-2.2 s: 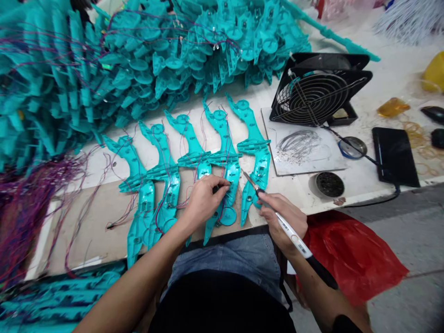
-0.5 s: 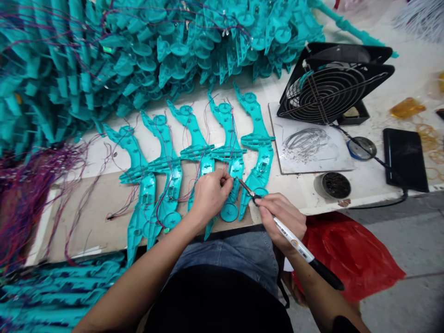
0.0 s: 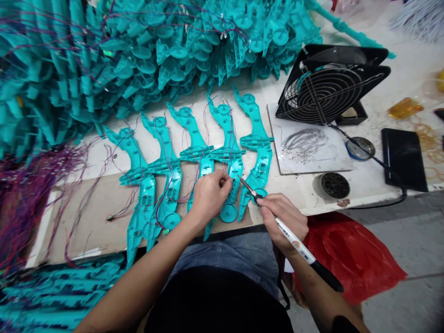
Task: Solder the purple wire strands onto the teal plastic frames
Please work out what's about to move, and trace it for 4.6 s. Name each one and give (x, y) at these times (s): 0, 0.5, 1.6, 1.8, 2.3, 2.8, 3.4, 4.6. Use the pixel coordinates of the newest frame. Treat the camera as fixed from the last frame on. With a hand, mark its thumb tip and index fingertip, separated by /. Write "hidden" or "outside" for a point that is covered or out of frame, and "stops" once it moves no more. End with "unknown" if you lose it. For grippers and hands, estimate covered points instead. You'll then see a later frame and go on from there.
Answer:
white soldering iron: (281, 225) (288, 225) (238, 182) (235, 179) (250, 184) (299, 230) (342, 206) (269, 240)
purple wire strand: (230, 147) (232, 145) (231, 133) (225, 132) (219, 149) (235, 157) (244, 156) (224, 154)
left hand: (230, 179)/(229, 183) (227, 180)/(227, 177) (223, 168)/(226, 171) (223, 166)/(225, 173) (231, 176)/(233, 178) (225, 186)/(226, 189) stops
right hand: (264, 208)/(257, 203) (272, 208)/(266, 201) (227, 167)/(221, 162) (224, 166)/(220, 158) (234, 172)/(235, 162) (281, 209)/(277, 200) (324, 181)/(321, 174) (252, 220)/(243, 212)

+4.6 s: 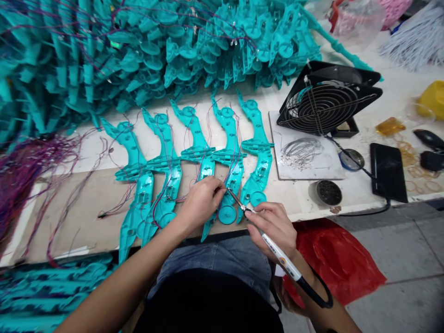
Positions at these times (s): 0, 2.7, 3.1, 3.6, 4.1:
white soldering iron: (268, 242) (265, 206) (264, 136) (266, 97) (293, 154)
purple wire strand: hidden hidden (102, 104) (248, 137) (263, 132)
purple wire strand: (234, 157) (206, 138) hidden hidden hidden
right hand: (251, 222)/(244, 214) (225, 172)/(220, 150) (197, 139)/(211, 97) (250, 96)/(238, 97) (279, 141)/(268, 132)

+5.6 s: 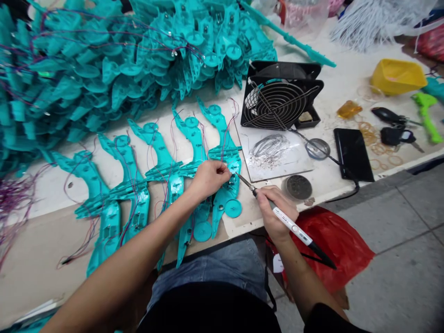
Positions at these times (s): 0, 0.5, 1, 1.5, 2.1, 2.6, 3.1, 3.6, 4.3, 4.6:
white soldering iron: (280, 215) (280, 217) (277, 217) (283, 208) (251, 176) (273, 218) (271, 234) (271, 238) (271, 226) (261, 216)
left hand: (228, 173)/(228, 177) (228, 173)/(227, 177) (230, 173)/(228, 177) (230, 173)/(228, 177) (231, 170)/(230, 168) (226, 181)/(226, 183) (222, 183)/(224, 184) stops
right hand: (259, 193)/(255, 193) (260, 196)/(255, 193) (256, 196)/(252, 196) (262, 187)/(259, 177) (235, 164)/(229, 153) (250, 199)/(248, 185) (249, 212)/(243, 208) (248, 213)/(241, 208) (253, 207)/(252, 195) (246, 193)/(243, 183)

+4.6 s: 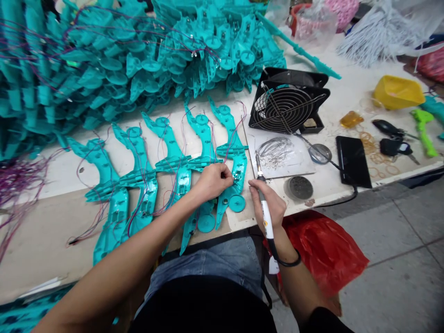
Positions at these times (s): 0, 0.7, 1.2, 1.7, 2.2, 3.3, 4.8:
white soldering iron: (265, 211) (247, 186) (233, 222) (233, 223) (248, 218) (228, 197) (199, 191)
teal plastic frame: (233, 151) (231, 149) (210, 169) (208, 167) (216, 165) (204, 167) (166, 166)
teal plastic frame: (206, 162) (206, 162) (195, 167) (198, 162) (200, 123) (189, 164) hidden
teal plastic frame: (174, 164) (174, 164) (174, 164) (174, 164) (174, 164) (174, 164) (163, 160)
purple wire strand: (234, 136) (232, 136) (218, 152) (215, 153) hidden hidden hidden
left hand: (229, 179)/(231, 181) (243, 198)/(237, 172) (206, 217)/(211, 197) (198, 167)/(196, 171) unknown
right hand: (252, 190)/(250, 179) (242, 178)/(239, 162) (226, 203)/(225, 187) (220, 201)/(227, 185) (237, 200)/(241, 186) (214, 184)/(222, 169) (175, 185)/(193, 164)

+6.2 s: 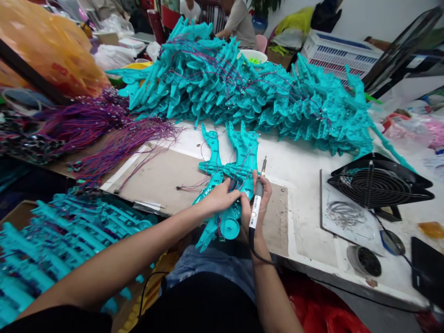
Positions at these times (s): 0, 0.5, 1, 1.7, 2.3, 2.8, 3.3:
white soldering iron: (257, 203) (262, 204) (262, 205) (230, 194) (231, 192) (238, 189) (204, 207)
teal plastic frame: (241, 173) (244, 172) (244, 172) (213, 163) (212, 160) (211, 157) (167, 163)
teal plastic frame: (214, 168) (214, 168) (214, 168) (207, 161) hidden hidden hidden
left hand: (238, 190)/(239, 186) (241, 190)/(242, 181) (243, 191)/(244, 180) (213, 182)/(218, 174) (193, 188)/(192, 194) (222, 169)/(223, 173) (156, 204)/(175, 178)
right hand: (243, 193)/(259, 177) (247, 193)/(264, 175) (250, 191)/(264, 183) (213, 182)/(230, 170) (213, 179)/(231, 168) (223, 174)/(237, 167) (184, 207)/(206, 176)

